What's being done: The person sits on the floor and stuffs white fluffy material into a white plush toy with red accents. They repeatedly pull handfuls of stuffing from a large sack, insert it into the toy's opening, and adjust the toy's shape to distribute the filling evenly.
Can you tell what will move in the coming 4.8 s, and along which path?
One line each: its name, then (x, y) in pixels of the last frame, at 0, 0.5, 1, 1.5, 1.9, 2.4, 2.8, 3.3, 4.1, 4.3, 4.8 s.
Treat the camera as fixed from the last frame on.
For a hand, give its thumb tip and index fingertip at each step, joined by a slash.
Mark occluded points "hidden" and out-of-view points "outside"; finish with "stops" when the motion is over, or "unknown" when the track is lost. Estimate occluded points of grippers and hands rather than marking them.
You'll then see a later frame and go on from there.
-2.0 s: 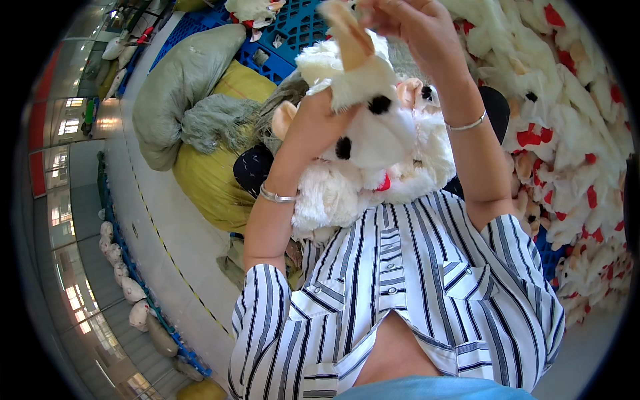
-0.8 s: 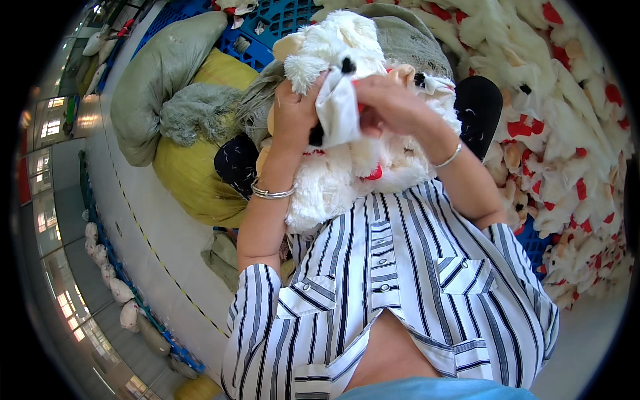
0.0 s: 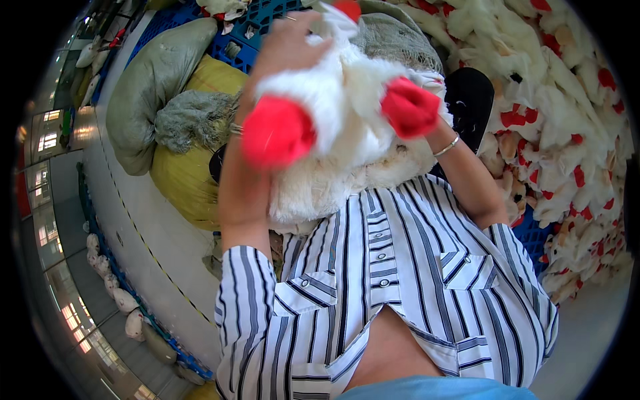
white plush lamb skin with red paws: (345, 105) (352, 109) (361, 112) (347, 109) (351, 108) (348, 105) (354, 103) (340, 101) (352, 96) (339, 99) (330, 103)
left hand: (328, 42)/(321, 24) (337, 76)/(335, 63) (362, 76)/(364, 59) (311, 51)/(298, 47) (325, 58)/(318, 50) (299, 64)/(319, 46) (338, 57)/(331, 41) (322, 60)/(301, 62) (269, 136)/(265, 119) (259, 99)/(258, 87) (246, 72)/(252, 54)
right hand: (383, 106)/(372, 79) (394, 111)/(392, 65) (390, 66)/(382, 52) (366, 39)/(359, 32) (365, 36)/(358, 27) (344, 51)/(335, 37) (352, 49)/(341, 46) (388, 53)/(389, 32) (470, 8)/(456, 2) (409, 11)/(397, 8) (342, 41)/(340, 49)

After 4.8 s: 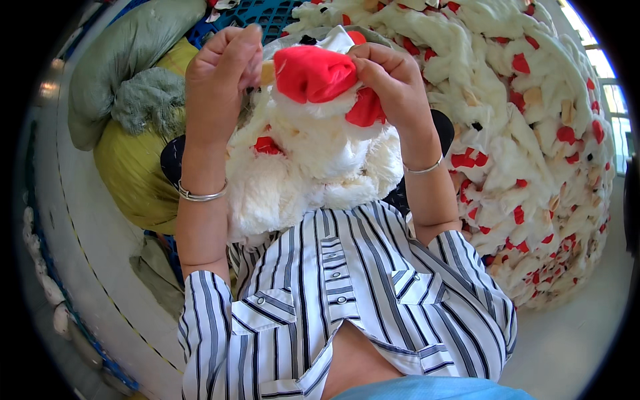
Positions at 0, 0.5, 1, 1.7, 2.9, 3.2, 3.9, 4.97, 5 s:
white plush lamb skin with red paws: (320, 120) (325, 118) (318, 100) (295, 93) hidden hidden hidden hidden hidden
white plush lamb skin with red paws: (268, 195) (268, 195) (268, 195) (268, 195) (326, 102) (304, 69) (311, 123) (325, 148) (326, 148)
left hand: (258, 63)/(270, 47) (320, 75)/(322, 57) (189, 42)/(200, 30) outside (304, 114)/(302, 94) (243, 65)/(246, 49) (343, 207)/(351, 176) (312, 93)/(310, 84) (313, 93)/(314, 87)
right hand: (353, 64)/(346, 71) (349, 79)/(356, 65) (395, 63)/(399, 72) (303, 64)/(306, 61) (403, 22)/(393, 8) (403, 38)/(405, 32) (344, 93)/(342, 84) (342, 124)/(336, 105) (345, 115)/(339, 98)

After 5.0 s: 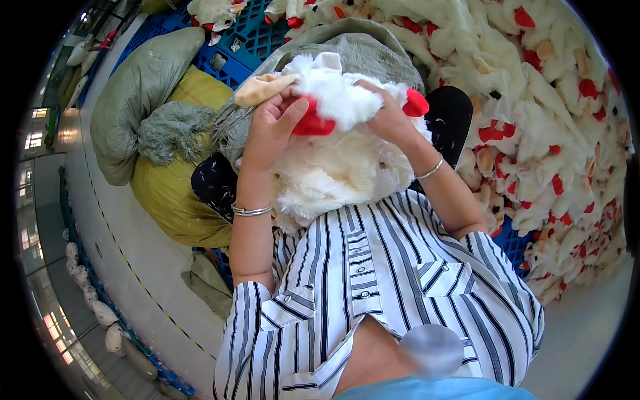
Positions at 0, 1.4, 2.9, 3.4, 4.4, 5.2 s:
white plush lamb skin with red paws: (330, 150) (337, 156) (327, 147) (328, 150) (318, 124) (318, 118)
left hand: (307, 100)/(309, 93) (321, 82)/(320, 79) (305, 75)/(296, 66) (318, 72)/(317, 60) (169, 79)/(180, 68) (129, 73)/(143, 70)
right hand: (348, 112)/(339, 97) (342, 95)/(338, 80) (364, 62)/(363, 55) (379, 76)/(364, 51) (464, 29)/(459, 25) (456, 55)/(448, 44)

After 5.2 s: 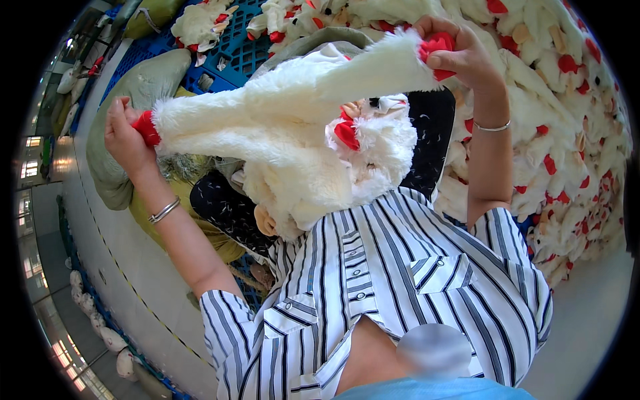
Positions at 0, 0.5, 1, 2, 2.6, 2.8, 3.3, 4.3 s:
white plush lamb skin with red paws: (295, 130) (299, 130) (301, 149) (309, 170) (294, 165) (287, 152) hidden hidden
white plush lamb skin with red paws: (380, 150) (380, 150) (380, 150) (380, 150) (380, 150) (380, 150) (380, 150) (357, 113)
left hand: (117, 102)/(129, 98) (140, 111)/(146, 110) (261, 99)/(253, 87) (310, 132)/(292, 104) (271, 119)/(264, 103) (263, 122)/(254, 107) (216, 99)/(201, 86) (350, 188)/(355, 168)
right hand: (426, 50)/(418, 41) (425, 127)/(415, 113) (359, 98)/(357, 97) (324, 108)/(325, 118) (335, 186)/(355, 180) (339, 132)/(341, 126) (440, 21)/outside outside

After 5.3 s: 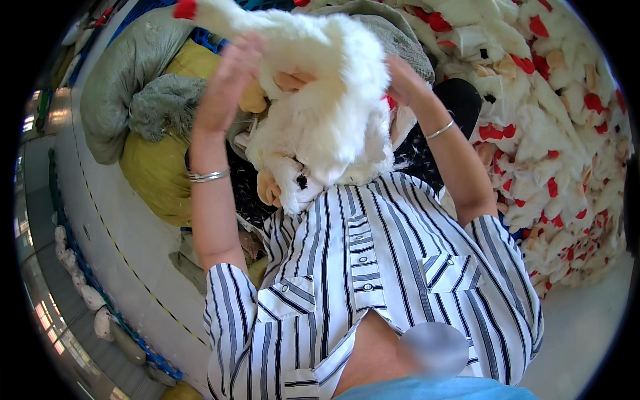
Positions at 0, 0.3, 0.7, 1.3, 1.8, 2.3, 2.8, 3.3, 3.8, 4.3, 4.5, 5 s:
white plush lamb skin with red paws: (330, 85) (316, 92) (317, 104) (334, 107) (308, 116) (322, 118) (326, 121) (334, 100) (367, 77) (353, 89) (347, 91) (355, 117)
left hand: (251, 56)/(258, 34) (314, 117)/(313, 101) (362, 172)/(359, 146) (294, 115)/(303, 106) (250, 88)/(262, 68) (289, 108)/(286, 86) (296, 100)/(297, 71) (232, 89)/(262, 38) (113, 68)/(121, 73) (301, 75)/(294, 39) (261, 80)/(261, 80) (342, 77)/(327, 56)
right hand: (365, 58)/(355, 61) (361, 83)/(356, 90) (364, 74)/(362, 83) (353, 108)/(340, 102) (542, 326)/(535, 322) (520, 392)/outside (523, 56)/(490, 24) outside outside outside outside outside

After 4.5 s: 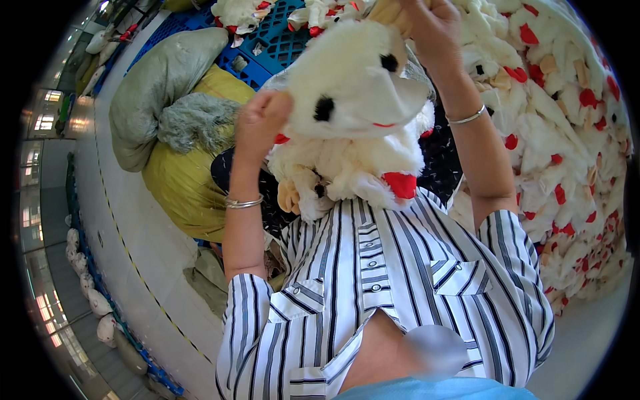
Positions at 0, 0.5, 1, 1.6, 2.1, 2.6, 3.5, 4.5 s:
white plush lamb skin with red paws: (360, 110) (368, 133) (352, 135) (352, 131) (357, 113) (338, 134) (332, 89) hidden
left hand: (285, 100)/(285, 100) (356, 99)/(344, 80) (322, 76)/(323, 75) (300, 67)/(322, 67) (287, 19)/(295, 27) (315, 132)/(294, 111) (181, 46)/(205, 37) (247, 99)/(256, 106)
right hand: outside (347, 10)/(339, 11) (360, 101)/(365, 80) (365, 101)/(363, 80) (495, 75)/(471, 49) (362, 137)/(364, 107) outside (513, 35)/(513, 30)

